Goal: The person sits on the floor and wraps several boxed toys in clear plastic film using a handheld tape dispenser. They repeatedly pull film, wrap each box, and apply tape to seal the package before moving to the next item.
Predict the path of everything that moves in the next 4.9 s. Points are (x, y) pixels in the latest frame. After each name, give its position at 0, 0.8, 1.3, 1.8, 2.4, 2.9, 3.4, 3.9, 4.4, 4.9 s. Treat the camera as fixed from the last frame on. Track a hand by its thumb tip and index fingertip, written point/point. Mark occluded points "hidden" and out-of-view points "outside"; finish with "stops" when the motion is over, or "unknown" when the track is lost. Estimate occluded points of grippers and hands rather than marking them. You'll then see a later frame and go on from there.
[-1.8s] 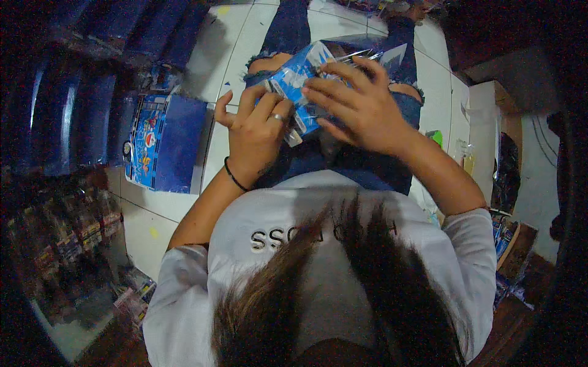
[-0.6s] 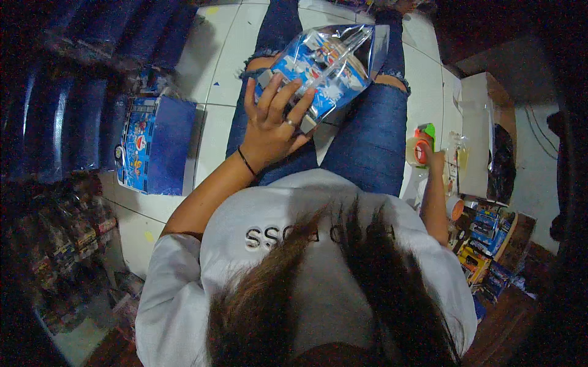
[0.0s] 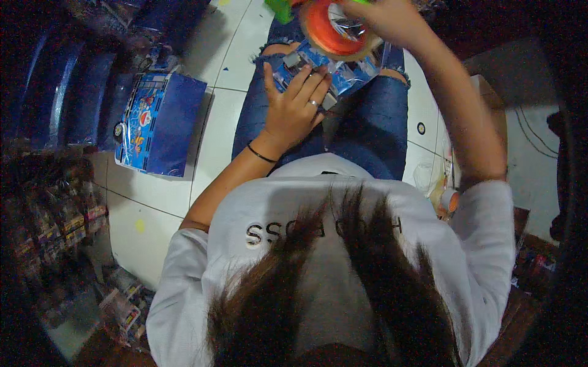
blue Doraemon toy truck in clear plastic: (335, 73) (302, 76) (336, 61) (325, 34) (327, 34) (365, 25) (162, 114) (139, 134) (123, 128) (123, 128)
green and orange tape dispenser: (329, 23) (331, 58) (377, 145) (420, 111) (425, 128) stops
left hand: (322, 111)/(330, 80) (322, 113)/(329, 90) (321, 106)/(330, 75) (316, 85)/(325, 62) (316, 89)/(275, 35) unknown
right hand: (347, 8)/outside (349, 60)/(336, 28) (380, 169)/(383, 135) (425, 129)/(435, 112) (377, 50)/(349, 5) (443, 40)/(416, 21) (248, 66)/(226, 77) (204, 98)/(203, 96) outside unknown

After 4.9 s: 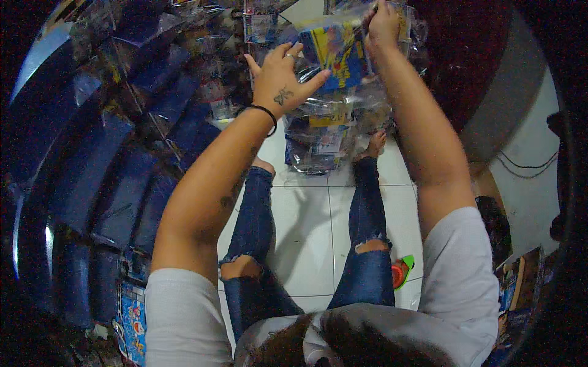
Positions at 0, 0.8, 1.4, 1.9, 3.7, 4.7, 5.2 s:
yellow and blue Upin Ipin toy truck in clear plastic: (331, 57) (347, 292) (293, 319) (309, 344) hidden (294, 211) (307, 227)
left hand: (329, 83)/(303, 43) (209, 262)/(210, 265) (143, 296)/(150, 291) (103, 335)/(117, 326) (188, 249)/(154, 223) (205, 184)/(222, 185) (229, 232)/(241, 213)
right hand: (385, 1)/(372, 6) (520, 197)/(506, 220) (442, 251)/(412, 252) (497, 277)/(483, 290) unknown

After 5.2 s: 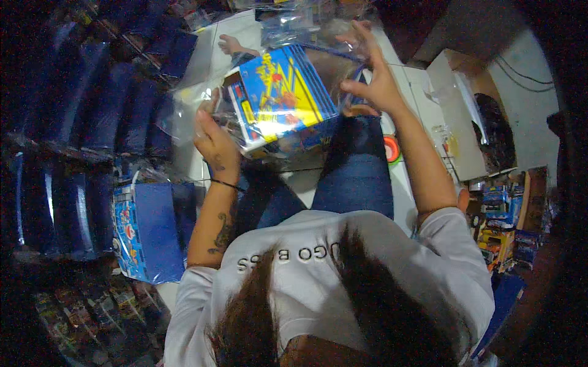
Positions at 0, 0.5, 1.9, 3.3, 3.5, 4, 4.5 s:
yellow and blue Upin Ipin toy truck in clear plastic: (283, 101) (295, 112) (275, 96) (284, 105) (283, 98) (287, 85) (300, 73)
green and orange tape dispenser: (391, 149) (391, 149) (391, 149) (276, 49) (356, 105) (351, 182) (398, 143)
left hand: (197, 111)/(210, 95) (224, 133)/(231, 108) (339, 119)/(307, 87) (333, 132)/(321, 117) (334, 130)/(323, 113) (316, 133)/(330, 107) (295, 71)/(290, 10)
right hand: (341, 87)/(354, 45) (376, 32)/(378, 22) (341, 93)/(313, 72) (287, 26)/(284, 6) (403, 117)/(383, 68) (367, 189)/(356, 165) (403, 141)/(414, 131)

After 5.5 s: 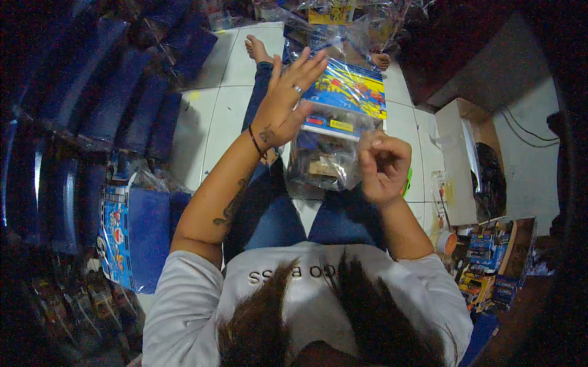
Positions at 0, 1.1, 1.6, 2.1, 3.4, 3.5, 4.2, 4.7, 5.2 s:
yellow and blue Upin Ipin toy truck in clear plastic: (338, 115) (336, 136) (336, 137) (334, 162) (314, 152) (308, 150) (304, 146) (314, 143) (312, 141)
green and orange tape dispenser: (408, 183) (408, 183) (408, 183) hidden hidden hidden hidden (408, 179) (420, 87)
left hand: (315, 104)/(323, 62) (271, 111)/(280, 67) (272, 155)/(283, 115) (349, 181)/(391, 159) (192, 149)/(203, 146) (191, 154)/(202, 150) (316, 131)/(312, 122) (317, 123)/(309, 125) (320, 126)/(315, 127)
right hand: (357, 154)/(371, 140) (343, 211)/(355, 205) (352, 202)/(372, 195) (372, 197)/(394, 178) (407, 109)/(409, 115) (379, 107)/(390, 101) (323, 126)/(321, 118) (393, 190)/(401, 199) (425, 99)/(441, 77)

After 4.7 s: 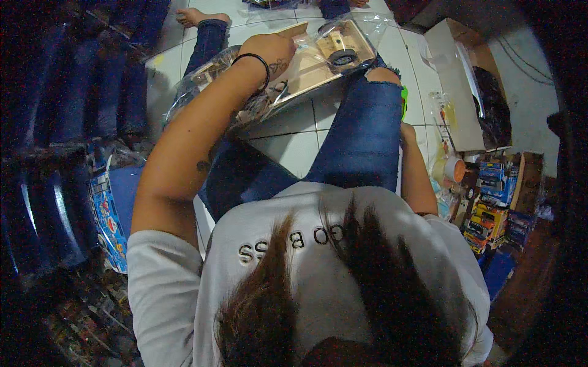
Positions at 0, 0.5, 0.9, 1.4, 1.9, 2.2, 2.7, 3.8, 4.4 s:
green and orange tape dispenser: (404, 103) outside (310, 10) (301, 9) (324, 1) (310, 9) (311, 9) (331, 134) (399, 99)
left hand: (288, 50)/(280, 54) (292, 52)/(288, 55) (292, 55)/(292, 55) (300, 52)/(296, 52) (300, 53)/(295, 53) (296, 54)/(297, 55) (303, 53)/(300, 54) (295, 43)/(286, 47) (295, 34)/(292, 49)
right hand: (390, 115)/(400, 124) (407, 8)/outside outside (295, 8)/outside outside outside outside (341, 132)/(338, 110) (343, 94)/(377, 74)

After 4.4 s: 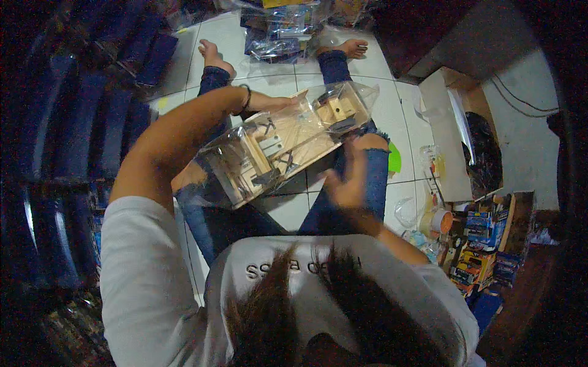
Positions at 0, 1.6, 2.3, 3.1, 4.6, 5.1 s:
yellow and blue Upin Ipin toy truck in clear plastic: (287, 142) (304, 193) (290, 181) (305, 175) (295, 180) (290, 149)
green and orange tape dispenser: (393, 159) (393, 159) (373, 146) (223, 194) (376, 183) (376, 183)
left hand: (293, 96)/(290, 107) (303, 256)/(336, 223) (292, 245)/(300, 187) (311, 243)/(312, 181) (339, 167)/(353, 153) (334, 112)/(330, 99)
right hand: (335, 162)/(368, 140) (310, 197)/(303, 181) (374, 143)/(384, 139) (274, 177)/(236, 152) (355, 143)/(346, 122) (336, 174)/(353, 133)

